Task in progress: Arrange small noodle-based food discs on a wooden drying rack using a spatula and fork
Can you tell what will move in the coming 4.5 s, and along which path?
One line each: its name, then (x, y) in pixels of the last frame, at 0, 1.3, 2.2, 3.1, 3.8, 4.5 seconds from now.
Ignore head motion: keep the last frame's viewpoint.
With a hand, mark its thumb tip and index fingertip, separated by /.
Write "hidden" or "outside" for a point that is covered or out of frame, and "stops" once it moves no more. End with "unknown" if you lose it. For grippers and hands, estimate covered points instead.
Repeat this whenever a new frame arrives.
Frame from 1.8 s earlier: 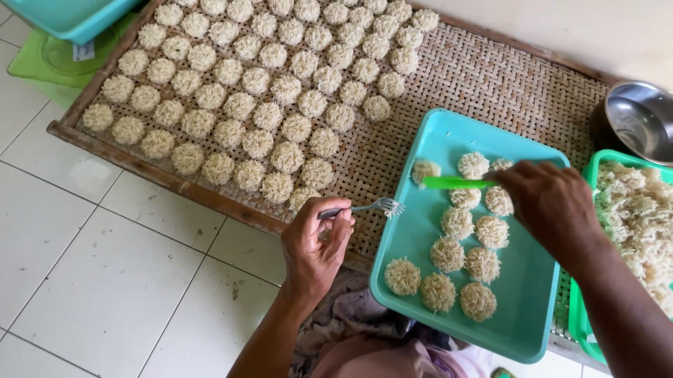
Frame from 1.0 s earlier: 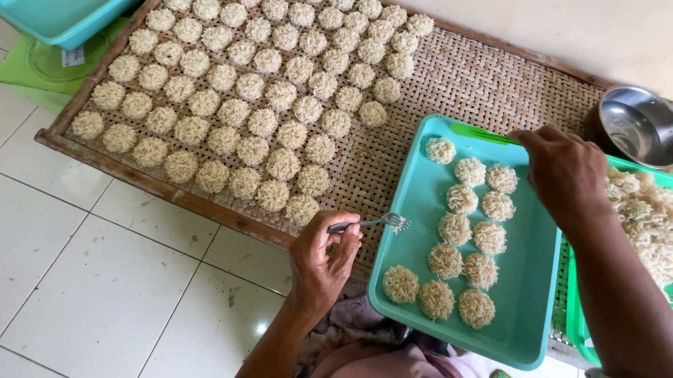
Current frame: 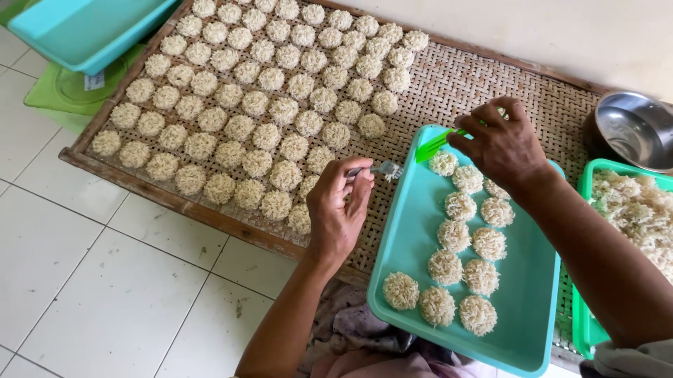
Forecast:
green plastic spatula: (437, 144) (482, 143) (472, 158) (471, 148) (463, 157) (450, 146)
metal fork: (374, 169) (420, 155) (420, 152) (412, 146) (414, 148) (411, 136)
left hand: (368, 173)/(366, 161) (416, 152)/(417, 147) (418, 152)/(419, 146) (409, 147)/(410, 141) (410, 145)/(414, 134) (406, 144)/(409, 132)
right hand: (485, 150)/(453, 136) (546, 144)/(521, 128) (518, 148)/(497, 138) (532, 162)/(506, 138) (520, 144)/(496, 134) (501, 147)/(474, 131)

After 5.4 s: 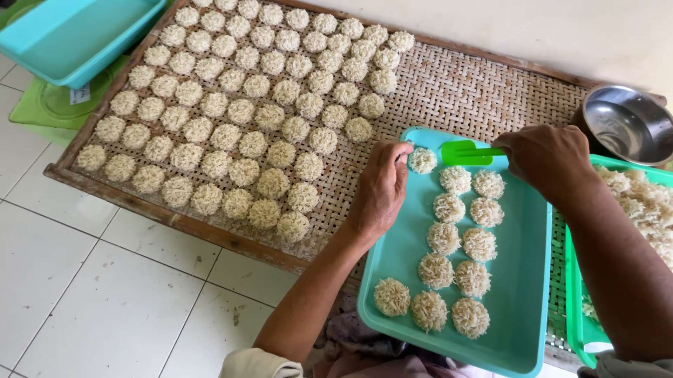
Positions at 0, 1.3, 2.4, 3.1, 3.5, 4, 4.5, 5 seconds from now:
green plastic spatula: (471, 153) (396, 156) (405, 143) (389, 147) (382, 156) (377, 146) stops
metal fork: hidden (301, 138) (328, 148) (334, 154) (331, 155) (323, 154) (300, 152) (288, 155)
noodle disc: (423, 161) (365, 157) (360, 160) stops
left hand: (403, 161)/(408, 148) (279, 154)/(286, 145) (318, 152)/(318, 145) (321, 153)/(318, 149) (323, 153)/(318, 149) (320, 154)/(316, 150) (294, 158)/(291, 153) (282, 162)/(279, 157)
right hand: (511, 150)/(498, 138) (425, 144)/(409, 143) (440, 130)/(438, 129) (423, 146)/(417, 134) (411, 156)/(408, 145) (407, 149)/(403, 138) (405, 145)/(401, 134) (403, 134)/(400, 126)

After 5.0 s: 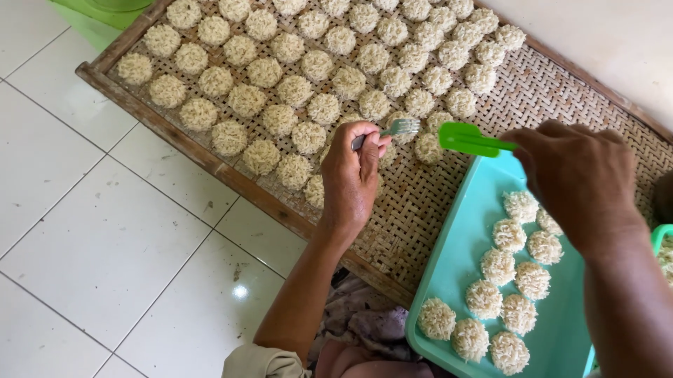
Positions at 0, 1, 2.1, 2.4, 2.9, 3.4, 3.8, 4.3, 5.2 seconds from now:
green plastic spatula: (473, 140) (467, 132) (466, 147) (472, 144) (464, 143) (446, 130) (471, 130) (527, 340) (511, 325)
metal fork: (387, 132) (382, 137) (384, 137) (381, 138) (377, 137) (378, 137) (391, 147) (495, 255) (476, 268)
left hand: (377, 139)/(374, 131) (372, 145)/(369, 138) (372, 143)/(371, 136) (372, 146)/(370, 138) (368, 145)/(366, 139) (368, 146)/(366, 140) (380, 162)/(385, 143) (471, 277)/(488, 261) (449, 286)/(461, 268)
right hand: (516, 142)/(510, 131) (511, 135)/(501, 128) (508, 140)/(505, 142) (510, 147)/(507, 141) (503, 149)/(495, 138) (505, 124)/(479, 119) (554, 131)/(522, 122) (596, 370)/(573, 345) (583, 367)/(558, 332)

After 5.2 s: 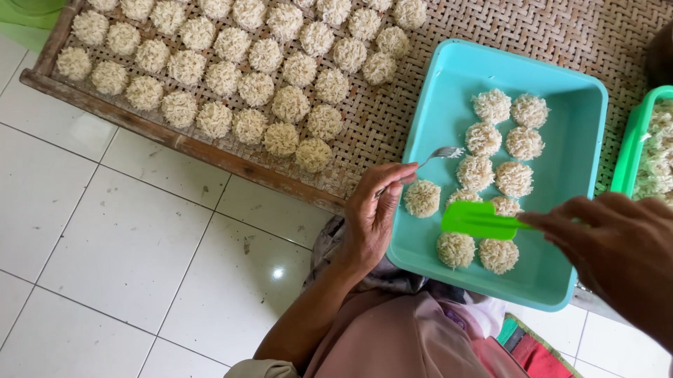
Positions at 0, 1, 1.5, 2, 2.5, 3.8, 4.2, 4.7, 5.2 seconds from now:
green plastic spatula: (485, 220) (434, 196) (464, 200) (483, 162) (459, 156) (403, 84) (398, 85) (409, 58) (418, 91)
metal fork: (423, 164) (417, 144) (406, 149) (385, 184) (396, 225) (347, 95) (362, 87) (345, 70) (326, 129)
noodle disc: (422, 198) (427, 204) (434, 194) (434, 195) (429, 194) (366, 104) (365, 101) stops
left hand: (401, 187)/(410, 167) (393, 170)/(403, 147) (380, 175)/(389, 154) (362, 194)/(371, 176) (383, 226)/(387, 221) (333, 105)/(332, 95) (357, 107)/(359, 100) (326, 100)/(331, 86) (318, 144)/(320, 137)
right hand: (557, 241)/(529, 215) (488, 211)/(465, 186) (528, 209)/(501, 189) (550, 165)/(524, 147) (494, 130)/(478, 132) (428, 68)/(409, 68) (426, 60)/(411, 66) (448, 38)/(438, 32) (466, 75)/(452, 70)

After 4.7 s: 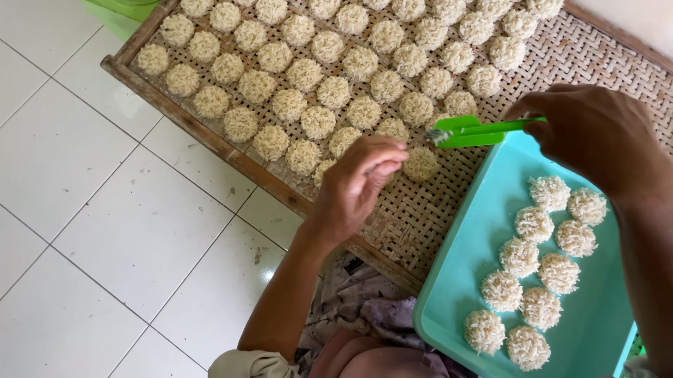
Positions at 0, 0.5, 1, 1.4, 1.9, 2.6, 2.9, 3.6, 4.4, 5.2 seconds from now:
green plastic spatula: (476, 130) (479, 164) (468, 158) (477, 154) (614, 164) (564, 173) (620, 203) (594, 188) (634, 192) (589, 155)
metal fork: (419, 142) (384, 192) (392, 183) (378, 183) (411, 178) (494, 203) (491, 202) (490, 194) (501, 176) (496, 166)
noodle disc: (549, 193) (549, 193) (549, 193) (549, 193) (549, 193) (549, 193) (549, 193) (541, 175) (575, 178) (559, 169)
left hand: (391, 164)/(400, 154) (373, 205)/(376, 198) (382, 197)/(384, 187) (367, 201)/(370, 193) (383, 217)/(389, 203) (465, 235)/(474, 223) (465, 230)/(475, 217) (464, 219)/(473, 206) (467, 184)/(482, 177) (456, 178)/(473, 167)
right hand: (523, 122)/(512, 113) (534, 163)/(519, 153) (517, 156)/(503, 147) (528, 157)/(518, 143) outside (616, 175)/(613, 184) outside (651, 199)/(643, 184) outside outside/(651, 143)

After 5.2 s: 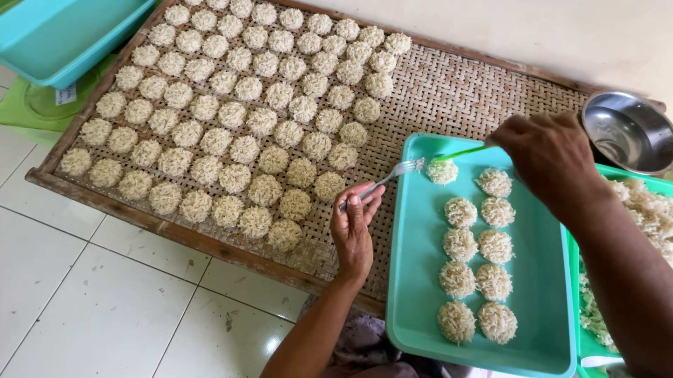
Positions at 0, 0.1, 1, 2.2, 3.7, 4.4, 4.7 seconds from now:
green plastic spatula: (459, 153) (448, 150) (475, 161) (458, 153) (479, 146) (476, 150) (469, 151)
metal fork: (383, 182) (382, 181) (380, 183) (374, 184) (395, 173) (393, 172) (388, 166)
left hand: (355, 200)/(368, 187) (353, 202)/(367, 187) (350, 204)/(365, 190) (346, 206)/(359, 190) (362, 186)/(375, 177) stops
right hand: (521, 146)/(492, 133) (510, 139)/(481, 130) (523, 174)/(502, 148) (506, 153)/(478, 142) (541, 160)/(515, 136) (525, 168)/(509, 142) (535, 159)/(502, 140)

